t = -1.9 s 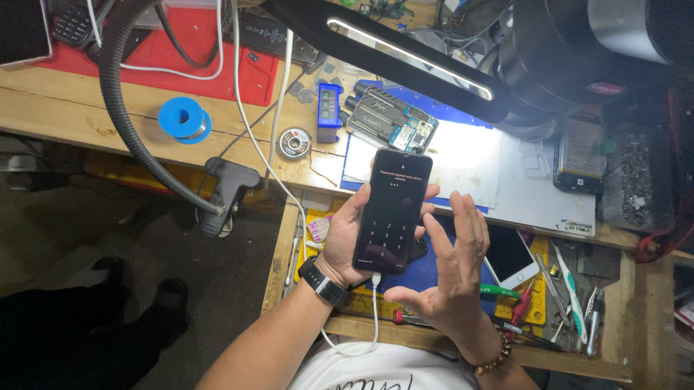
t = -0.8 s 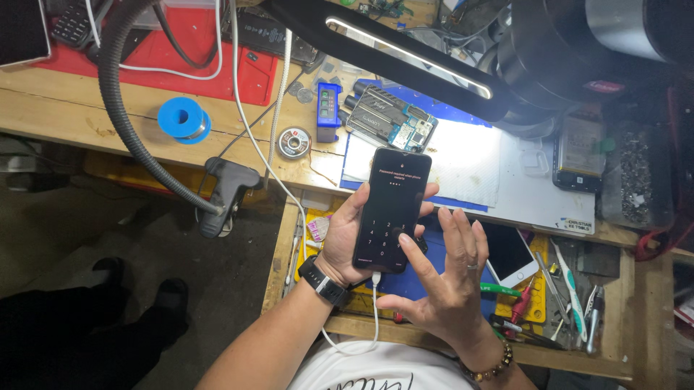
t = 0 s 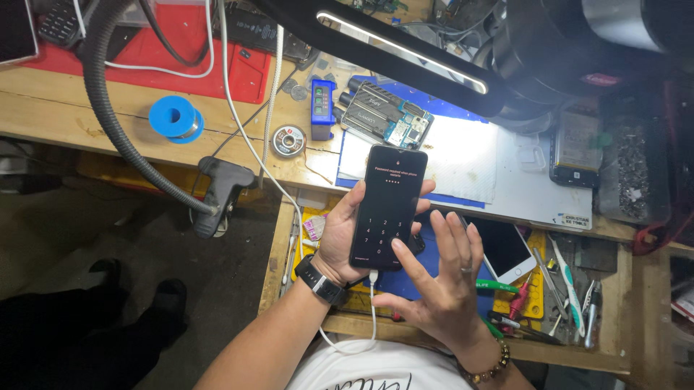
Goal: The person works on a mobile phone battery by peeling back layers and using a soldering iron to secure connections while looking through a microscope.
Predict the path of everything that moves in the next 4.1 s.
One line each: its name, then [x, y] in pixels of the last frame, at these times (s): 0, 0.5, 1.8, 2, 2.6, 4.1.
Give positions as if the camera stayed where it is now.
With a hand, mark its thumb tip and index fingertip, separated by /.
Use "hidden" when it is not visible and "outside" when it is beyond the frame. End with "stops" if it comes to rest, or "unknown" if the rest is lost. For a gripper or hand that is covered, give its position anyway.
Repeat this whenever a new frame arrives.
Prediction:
right hand: [372, 303]/[397, 244] [389, 308]/[440, 233] [391, 304]/[433, 234] [393, 282]/[437, 207] [386, 232]/[434, 148] [380, 293]/[402, 237]

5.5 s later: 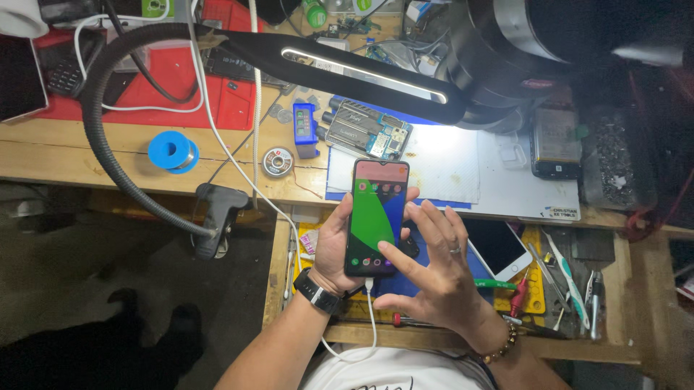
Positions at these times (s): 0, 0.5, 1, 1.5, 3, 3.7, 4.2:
right hand: [373, 308]/[382, 248] [378, 295]/[390, 228] [375, 248]/[406, 168] [373, 251]/[403, 164] [389, 295]/[400, 238] [386, 322]/[385, 273] [378, 286]/[404, 218]

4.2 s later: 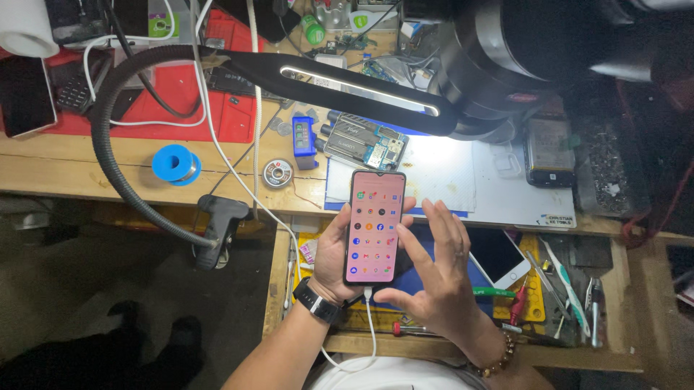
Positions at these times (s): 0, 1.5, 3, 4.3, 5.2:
left hand: [346, 202]/[394, 191] [344, 199]/[395, 187] [349, 197]/[398, 189] [344, 196]/[395, 185] [333, 203]/[379, 179]
right hand: [375, 298]/[400, 231] [357, 334]/[361, 278] [377, 259]/[405, 188] [391, 279]/[412, 251] [371, 288]/[382, 295]

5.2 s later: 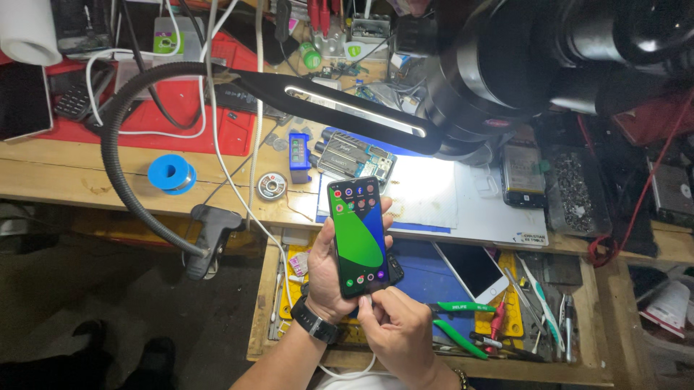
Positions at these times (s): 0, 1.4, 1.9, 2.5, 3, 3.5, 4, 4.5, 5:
black smartphone: [359, 236] [352, 242] [367, 245] [417, 226] [398, 246] [408, 247] [399, 256] stops
grey phone battery with green pull tab: hidden hidden hidden hidden [390, 259] [406, 261] [398, 269] stops
left hand: [327, 216]/[370, 195] [330, 212]/[376, 204] [347, 217]/[389, 206] [418, 237]/[433, 224] [379, 280]/[362, 235] [402, 259]/[405, 232] [399, 266]/[397, 237] stops
right hand: [362, 300]/[372, 307] [315, 358]/[311, 354] [368, 290]/[360, 279] [417, 210]/[411, 196] [411, 229]/[399, 207] [422, 251]/[428, 217] [418, 253]/[423, 242] [412, 247]/[417, 235] [409, 246]/[419, 241]

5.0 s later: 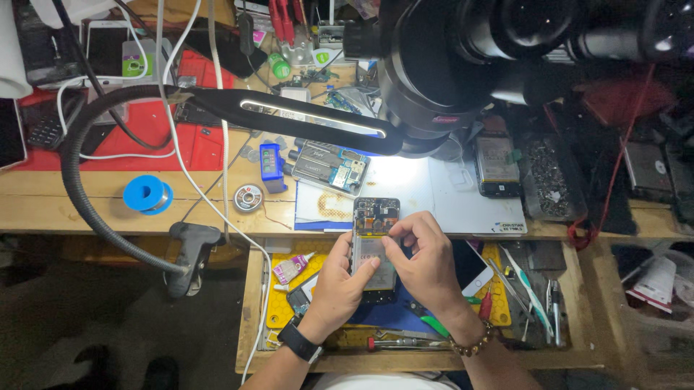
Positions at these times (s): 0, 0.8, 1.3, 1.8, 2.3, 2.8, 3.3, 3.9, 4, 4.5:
black smartphone: [376, 250] [377, 253] [377, 254] [376, 250] [378, 252] [372, 252] [346, 240] [282, 294] [226, 321] [28, 220]
grey phone battery with green pull tab: [376, 263] [379, 265] [378, 265] [381, 271] [383, 274] [380, 276] [448, 255] [443, 257] [441, 257] [443, 265]
left hand: [376, 259]/[374, 234] [376, 262]/[375, 236] [369, 256]/[376, 239] [358, 250]/[371, 227] [358, 251]/[372, 233] [357, 249]/[367, 235] [326, 232]/[344, 219] [278, 302]/[271, 262] [221, 331]/[211, 286] [26, 217]/[26, 199]
right hand: [386, 240]/[395, 234] [392, 271]/[405, 267] [396, 263]/[405, 268] [387, 275]/[401, 261] [391, 273]/[411, 258] [378, 268]/[383, 269] [450, 249]/[448, 235] [443, 256]/[447, 243] [440, 257]/[445, 243] [442, 267]/[445, 251]

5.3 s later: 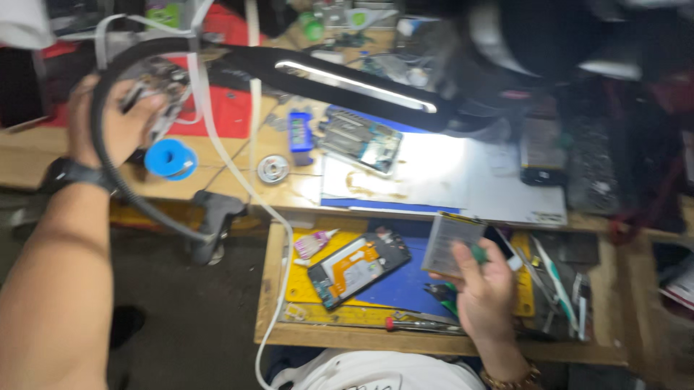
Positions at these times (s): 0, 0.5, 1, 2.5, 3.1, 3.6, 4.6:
grey phone battery with green pull tab: [452, 246] [411, 243] [357, 237] [350, 224] [385, 235] [401, 255] [398, 268]
metal circuit board holder with board: [361, 140] [361, 140] [361, 140] [380, 126] stops
left hand: [155, 102]/[135, 92] [131, 180]/[108, 162] [342, 234]/[349, 223] [340, 215]/[344, 205] [367, 220]/[372, 213] [380, 231]/[384, 232] [370, 242]/[376, 239]
right hand: [461, 248]/[456, 240] [430, 236]/[415, 229] [382, 214]/[384, 195] [394, 146]/[401, 130] [400, 232]/[406, 203] [412, 251]/[409, 230] [409, 262]/[403, 243]

